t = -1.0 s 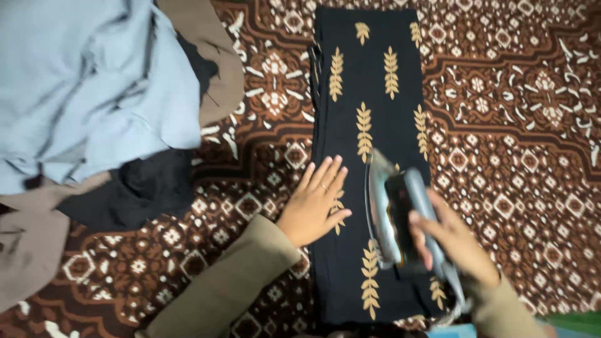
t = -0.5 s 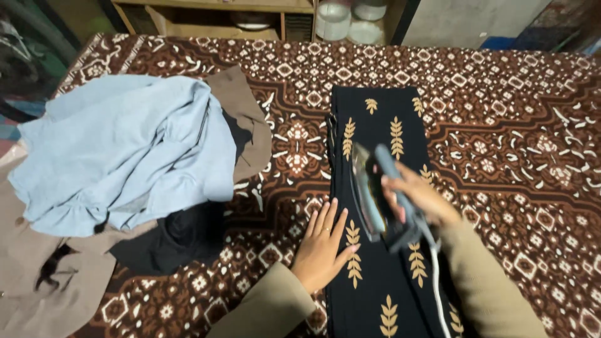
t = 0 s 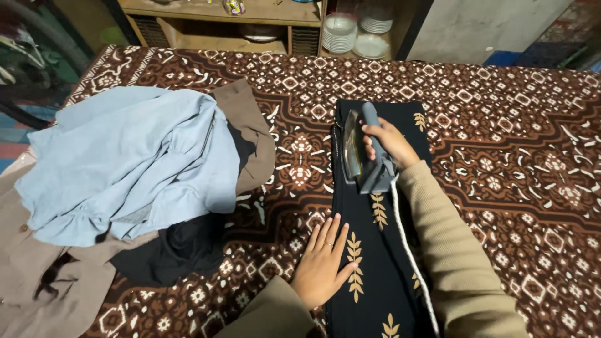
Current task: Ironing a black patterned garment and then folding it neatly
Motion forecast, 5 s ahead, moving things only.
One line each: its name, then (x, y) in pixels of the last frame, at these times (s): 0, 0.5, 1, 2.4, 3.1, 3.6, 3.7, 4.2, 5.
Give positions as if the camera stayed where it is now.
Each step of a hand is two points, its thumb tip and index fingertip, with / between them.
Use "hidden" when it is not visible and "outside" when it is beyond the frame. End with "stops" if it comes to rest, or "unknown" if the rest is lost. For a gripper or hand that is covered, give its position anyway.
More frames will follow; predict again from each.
gray clothes iron: (366, 150) (394, 219) (418, 178) (422, 319) outside outside outside outside outside
left hand: (357, 264)/(344, 224) (358, 267)/(344, 226) (358, 269)/(343, 227) (361, 274)/(363, 241) (358, 269)/(358, 237) (371, 284)/(374, 247) (393, 318)/(400, 276) outside (350, 336)/(374, 327)
right hand: (364, 129)/(360, 126) (396, 211)/(386, 197) (419, 157)/(414, 150) (433, 323)/(424, 297) outside/(414, 318) outside outside/(500, 333) outside outside

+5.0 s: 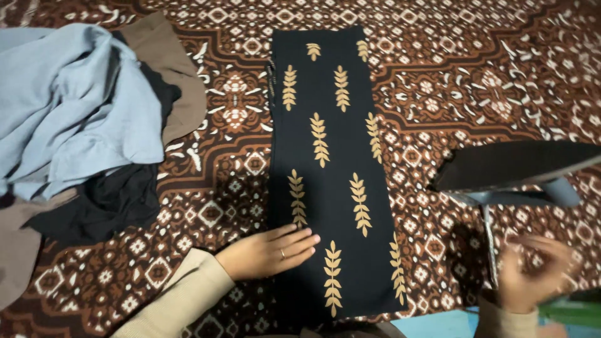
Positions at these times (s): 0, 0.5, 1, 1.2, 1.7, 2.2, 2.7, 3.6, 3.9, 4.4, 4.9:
black garment with gold leaf pattern: (329, 164) (329, 164) (335, 200) (330, 146) (331, 156) (334, 209) (328, 145) (329, 143) (329, 143) (329, 147) (339, 147)
left hand: (291, 261)/(311, 250) (291, 252)/(323, 244) (288, 269)/(305, 260) (284, 183)/(292, 182) (278, 253)/(266, 221) (274, 294)/(273, 272) (277, 101)/(270, 105) (334, 134)/(320, 103) (319, 140)/(294, 108) (290, 154)/(261, 145) (300, 152)/(306, 156)
right hand: (507, 245)/(526, 243) (404, 252)/(393, 247) (427, 231)/(426, 239) (396, 182)/(378, 182) (385, 249)/(395, 218) (452, 289)/(447, 273) (376, 103)/(379, 98) (340, 125)/(352, 100) (359, 129)/(376, 106) (368, 164)/(395, 172) (400, 152)/(391, 148)

